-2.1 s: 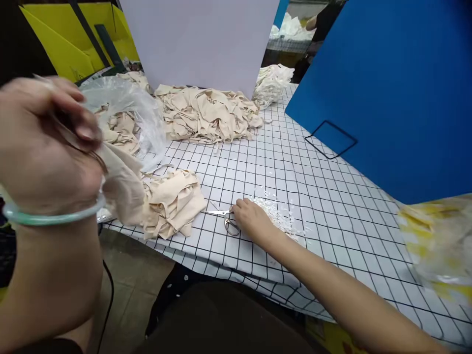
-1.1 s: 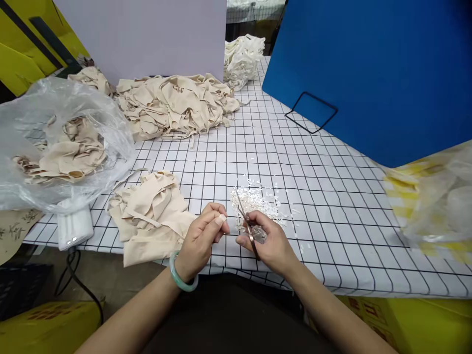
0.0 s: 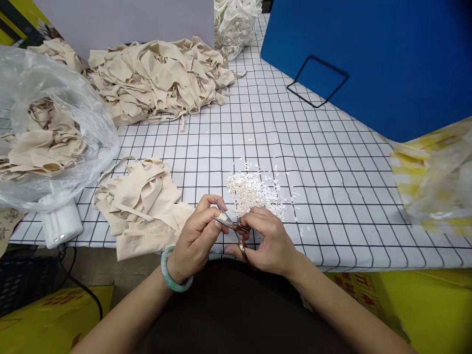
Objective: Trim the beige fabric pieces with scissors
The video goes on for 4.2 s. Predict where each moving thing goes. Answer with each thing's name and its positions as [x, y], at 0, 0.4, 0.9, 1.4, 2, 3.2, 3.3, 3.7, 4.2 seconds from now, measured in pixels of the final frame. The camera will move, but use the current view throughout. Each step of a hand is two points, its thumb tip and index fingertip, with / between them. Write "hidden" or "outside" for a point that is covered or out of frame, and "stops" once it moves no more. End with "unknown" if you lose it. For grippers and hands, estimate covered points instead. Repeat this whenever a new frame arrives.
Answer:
metal scissors: [236, 227] [235, 227] [255, 229] [268, 225] [202, 228] [210, 207] [214, 222] [221, 229] [221, 227]
beige fabric piece: [153, 234] [155, 233] [174, 230] [170, 238] [169, 243] [180, 232] [184, 233] [157, 239] [159, 238]
left hand: [222, 217]/[227, 237] [222, 218]/[228, 236] [251, 218]/[252, 236] [242, 233]/[254, 245] [164, 212]/[164, 221] [178, 210]/[191, 222] [186, 213]/[199, 226] [198, 217]/[208, 232] [203, 220]/[213, 232]
right hand: [224, 245]/[245, 240] [224, 243]/[245, 241] [243, 236]/[264, 246] [238, 237]/[247, 217] [189, 231]/[192, 216] [196, 228]/[210, 215] [202, 238]/[220, 228] [207, 246]/[232, 244] [206, 245]/[232, 245]

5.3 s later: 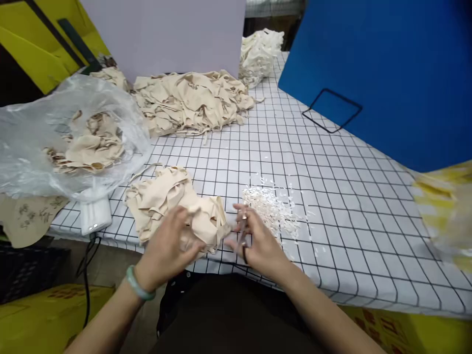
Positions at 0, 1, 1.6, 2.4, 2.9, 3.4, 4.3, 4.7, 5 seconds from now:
metal scissors: [244, 228] [206, 181] [188, 219] [214, 181] [232, 186] [197, 163] [198, 201] [206, 190] [222, 212]
beige fabric piece: hidden [162, 191] [153, 209] [161, 206] [164, 209] [145, 174] [179, 220] [174, 219] [181, 222]
left hand: [197, 236]/[198, 217] [153, 192]/[155, 185] [162, 232]/[174, 237] [176, 228]/[190, 235] [188, 228]/[200, 235] unknown
right hand: [230, 240]/[234, 222] [197, 191]/[204, 188] [169, 242]/[183, 230] [191, 203]/[202, 193] [206, 202]/[210, 194] [192, 178]/[193, 173] [194, 219]/[194, 214] [188, 214]/[196, 209] [208, 222]/[207, 212]

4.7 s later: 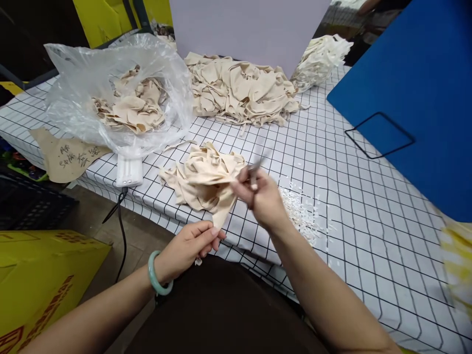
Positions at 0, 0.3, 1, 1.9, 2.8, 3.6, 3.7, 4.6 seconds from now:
metal scissors: [253, 172] [263, 197] [248, 168] [277, 221] [282, 230] [294, 237] [300, 236] [258, 224]
beige fabric piece: [218, 190] [228, 194] [235, 195] [255, 209] [260, 199] [267, 201] [266, 201] [246, 221]
left hand: [220, 229]/[222, 242] [227, 220]/[235, 229] [225, 208]/[232, 223] [259, 193]/[263, 209] [282, 212]/[281, 230] [297, 220]/[295, 234] [297, 218]/[293, 234] [249, 194]/[252, 198]
right hand: [229, 190]/[237, 187] [245, 203]/[246, 194] [227, 188]/[231, 182] [254, 221]/[259, 220] [265, 238]/[282, 247] [281, 236]/[301, 257] [288, 237]/[306, 258] [248, 224]/[247, 213]

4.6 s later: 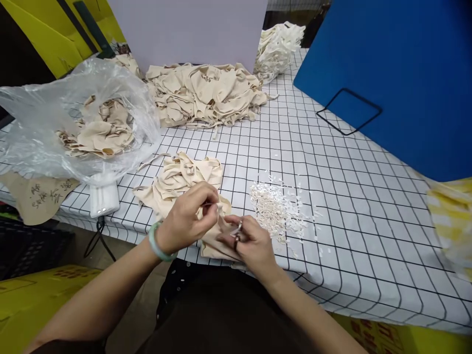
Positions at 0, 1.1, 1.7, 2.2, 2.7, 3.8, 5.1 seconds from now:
metal scissors: [237, 231] [244, 213] [254, 235] [254, 237] [256, 238] [247, 255] [239, 155]
beige fabric piece: [218, 234] [225, 240] [229, 246] [229, 241] [209, 213] [221, 236] [227, 94]
beige fabric piece: hidden hidden hidden hidden hidden [199, 181] [203, 170]
left hand: [215, 205]/[218, 209] [232, 220]/[239, 234] [236, 217]/[244, 232] [240, 225]/[244, 239] [244, 230]/[251, 242] [214, 261]/[227, 252] [190, 162]/[200, 154]
right hand: [227, 233]/[226, 221] [222, 222]/[223, 219] [238, 252]/[257, 248] [238, 254]/[265, 257] [239, 253]/[267, 258] [233, 266]/[242, 262] [227, 162]/[230, 161]

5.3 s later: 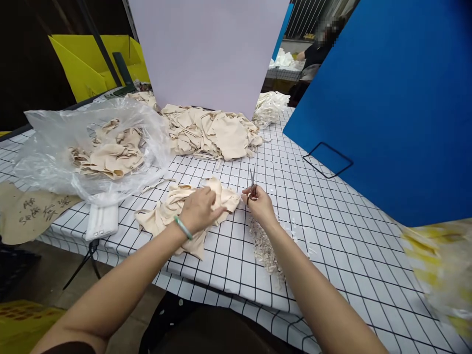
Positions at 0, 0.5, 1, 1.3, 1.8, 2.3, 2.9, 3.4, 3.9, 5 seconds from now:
metal scissors: [253, 187] [235, 215] [225, 237] [250, 263] [252, 267] [253, 264] [276, 270] [302, 260] [250, 214] [255, 262]
beige fabric piece: [221, 200] [222, 206] [221, 220] [232, 230] [239, 227] [242, 227] [245, 233] [236, 256] [231, 254] [240, 260]
left hand: [220, 204]/[215, 205] [221, 228]/[221, 236] [211, 227]/[219, 241] [230, 240]/[235, 260] [243, 250]/[245, 271] [248, 253]/[254, 270] [272, 255]/[274, 272] [217, 232]/[223, 231] [221, 234]/[214, 246] [246, 244]/[248, 264]
right hand: [240, 195]/[243, 193] [219, 228]/[223, 220] [204, 248]/[212, 244] [232, 278]/[248, 274] [238, 288]/[263, 287] [241, 282]/[264, 286] [264, 277]/[290, 296] [281, 262]/[290, 266] [227, 225]/[233, 218] [242, 281]/[264, 282]

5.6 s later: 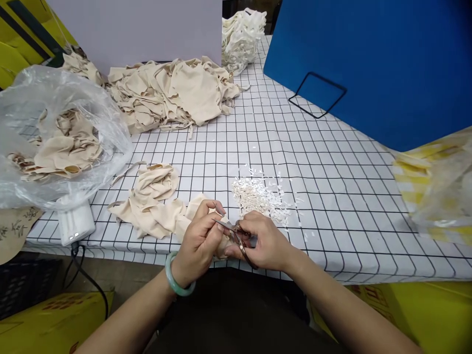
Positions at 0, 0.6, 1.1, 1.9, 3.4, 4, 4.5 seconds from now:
metal scissors: [235, 230] [261, 222] [220, 238] [184, 173] [200, 187] [205, 213] [231, 228]
beige fabric piece: [198, 218] [207, 216] [204, 226] [175, 93] hidden hidden hidden
beige fabric piece: [147, 217] [147, 217] [147, 217] [139, 217] [176, 211] [167, 214] [177, 220]
left hand: [222, 220]/[230, 237] [243, 215]/[247, 231] unknown
right hand: [222, 249]/[250, 245] [250, 227]/[273, 240] [214, 250]/[224, 248] [180, 183]/[186, 171] [184, 201]/[194, 190] [182, 232]/[197, 219] [217, 246]/[239, 242]

